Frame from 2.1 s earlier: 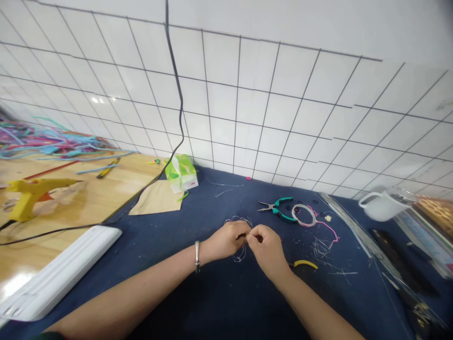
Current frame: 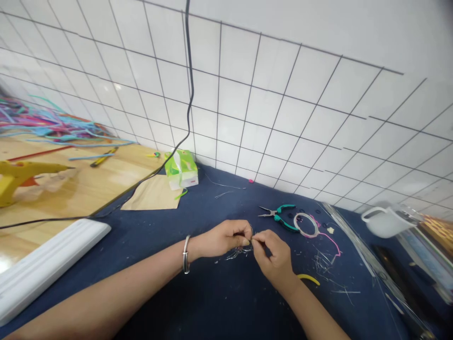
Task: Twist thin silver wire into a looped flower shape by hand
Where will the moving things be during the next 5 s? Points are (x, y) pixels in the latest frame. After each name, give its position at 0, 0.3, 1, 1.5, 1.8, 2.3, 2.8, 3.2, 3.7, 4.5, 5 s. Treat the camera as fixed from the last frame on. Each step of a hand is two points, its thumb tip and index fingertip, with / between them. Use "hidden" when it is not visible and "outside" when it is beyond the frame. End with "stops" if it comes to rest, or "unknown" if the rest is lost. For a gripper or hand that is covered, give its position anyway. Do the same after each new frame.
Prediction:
looped silver wire flower: (240, 246) (240, 250) (243, 252) (243, 245) (239, 237) (239, 241) (238, 247) (240, 252) stops
left hand: (249, 241)/(249, 243) (245, 238)/(248, 243) (244, 243)/(249, 248) (249, 229)/(244, 228) (247, 232)/(247, 234) (244, 238)/(246, 240) (246, 241)/(240, 243) (256, 246)/(249, 254) (254, 235)/(251, 245) (250, 237)/(250, 244) (252, 244)/(252, 252)
right hand: (258, 243)/(253, 244) (256, 244)/(252, 244) (256, 248)/(254, 253) (262, 241)/(258, 243) (259, 245)/(255, 247) (258, 244)/(255, 246) (259, 243)/(258, 244) (259, 245)/(259, 246) (263, 246)/(260, 248) stops

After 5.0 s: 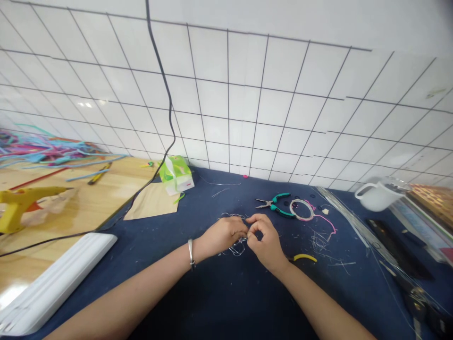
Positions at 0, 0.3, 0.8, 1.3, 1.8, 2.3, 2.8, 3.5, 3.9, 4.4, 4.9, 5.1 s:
looped silver wire flower: (237, 240) (238, 240) (239, 246) (231, 260) (233, 259) (237, 255) (237, 244) (237, 246) (234, 251) (235, 249) (235, 237) (236, 237)
left hand: (246, 232)/(247, 238) (244, 227)/(245, 234) (244, 230)/(245, 235) (242, 243)/(240, 246) (245, 238)/(242, 239) (247, 234)/(244, 235) (245, 227)/(244, 231) (245, 227)/(244, 232) (246, 231)/(244, 235) (246, 228)/(244, 227) (241, 221)/(239, 221) (240, 221)/(239, 220)
right hand: (253, 234)/(252, 237) (253, 231)/(249, 234) (253, 230)/(246, 232) (244, 242)/(244, 245) (251, 239)/(252, 242) (253, 236)/(254, 239) (251, 230)/(249, 233) (250, 230)/(246, 233) (251, 235)/(250, 240) (253, 230)/(251, 235) (255, 225)/(252, 229) (251, 231)/(248, 233)

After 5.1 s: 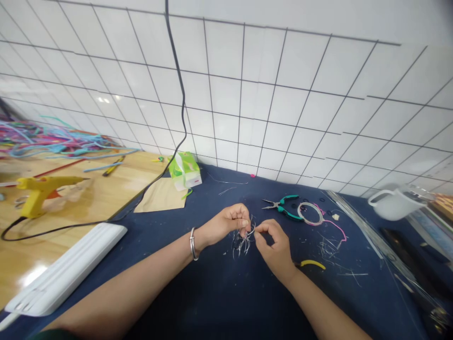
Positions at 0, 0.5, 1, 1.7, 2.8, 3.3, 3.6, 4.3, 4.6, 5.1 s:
looped silver wire flower: (243, 238) (243, 241) (243, 240) (240, 241) (238, 240) (236, 244) (236, 239) (235, 244) stops
left hand: (249, 223)/(247, 221) (253, 226)/(250, 224) (253, 227)/(252, 226) (246, 230)/(250, 226) (241, 229)/(246, 232) (240, 228)/(241, 233) (243, 221)/(244, 230) (242, 230)/(246, 234) (242, 228)/(246, 234) (242, 232)/(246, 237)
right hand: (259, 233)/(256, 235) (253, 237)/(252, 242) (255, 235)/(257, 242) (252, 234)/(254, 239) (249, 235)/(250, 240) (250, 239)/(248, 243) (251, 236)/(251, 241) (251, 236)/(252, 241) (253, 235)/(253, 241) (252, 239)/(252, 243)

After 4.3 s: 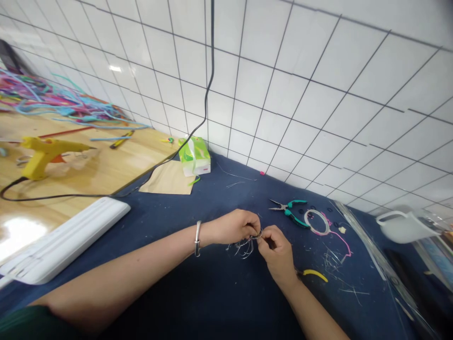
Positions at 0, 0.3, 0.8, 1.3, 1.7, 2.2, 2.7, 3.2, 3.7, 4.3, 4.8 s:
left hand: (254, 231)/(258, 237) (254, 230)/(258, 236) (252, 233)/(255, 239) (252, 237)/(254, 244) (252, 236)/(255, 241) (254, 236)/(256, 238) (255, 237)/(258, 241) (254, 237)/(258, 241) (257, 241)/(260, 243) (262, 239)/(259, 246) (261, 247)/(256, 255)
right hand: (262, 238)/(262, 245) (264, 238)/(264, 244) (262, 242)/(261, 246) (261, 243)/(262, 249) (263, 241)/(262, 247) (267, 243)/(262, 242) (266, 241)/(262, 241) (265, 243)/(262, 250) (264, 246)/(262, 252) (269, 243)/(265, 242) (265, 249)/(264, 252)

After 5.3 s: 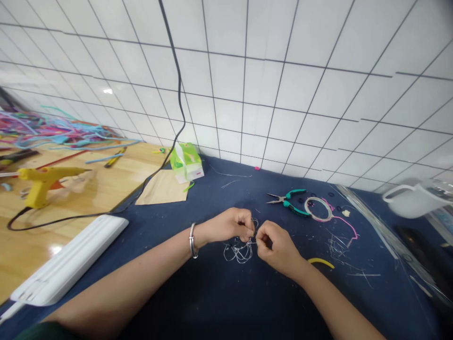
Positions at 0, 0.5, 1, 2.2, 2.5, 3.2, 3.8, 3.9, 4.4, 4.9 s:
looped silver wire flower: (241, 244) (244, 241) (250, 227) (250, 248) (251, 249) (249, 233) (253, 230) (253, 230) (250, 231) (249, 234)
left hand: (254, 235)/(251, 233) (254, 235)/(251, 232) (250, 233)/(253, 238) (256, 235)/(257, 239) (257, 236)/(257, 240) (248, 212)/(249, 217) (253, 247)/(256, 238) (251, 241)/(256, 240) (247, 237)/(254, 235) (251, 232)/(255, 233)
right hand: (264, 242)/(261, 244) (263, 236)/(260, 238) (268, 236)/(261, 229) (269, 234)/(264, 238) (271, 235)/(269, 239) (271, 241)/(268, 245) (265, 236)/(259, 239) (264, 237)/(258, 239) (267, 237)/(257, 226) (263, 234)/(258, 233)

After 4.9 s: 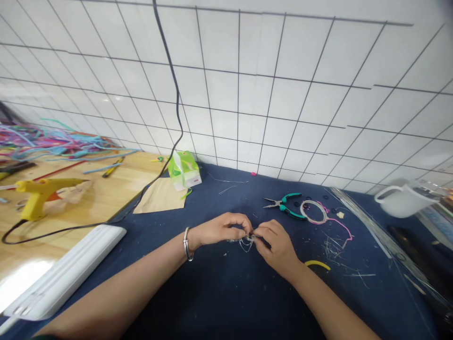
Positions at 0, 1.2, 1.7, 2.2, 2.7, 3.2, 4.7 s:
looped silver wire flower: (245, 238) (247, 222) (250, 224) (259, 224) (261, 226) (254, 229) (250, 219)
left hand: (247, 235)/(251, 236) (237, 207)/(245, 208) (244, 216)/(250, 211) (248, 224)/(247, 219) (248, 225)/(251, 222) (241, 223)/(247, 223) (245, 221)/(245, 223)
right hand: (258, 237)/(253, 236) (265, 224)/(265, 214) (251, 237)/(256, 219) (263, 225)/(263, 218) (263, 227)/(262, 221) (259, 228)/(257, 226) (257, 232)/(256, 239)

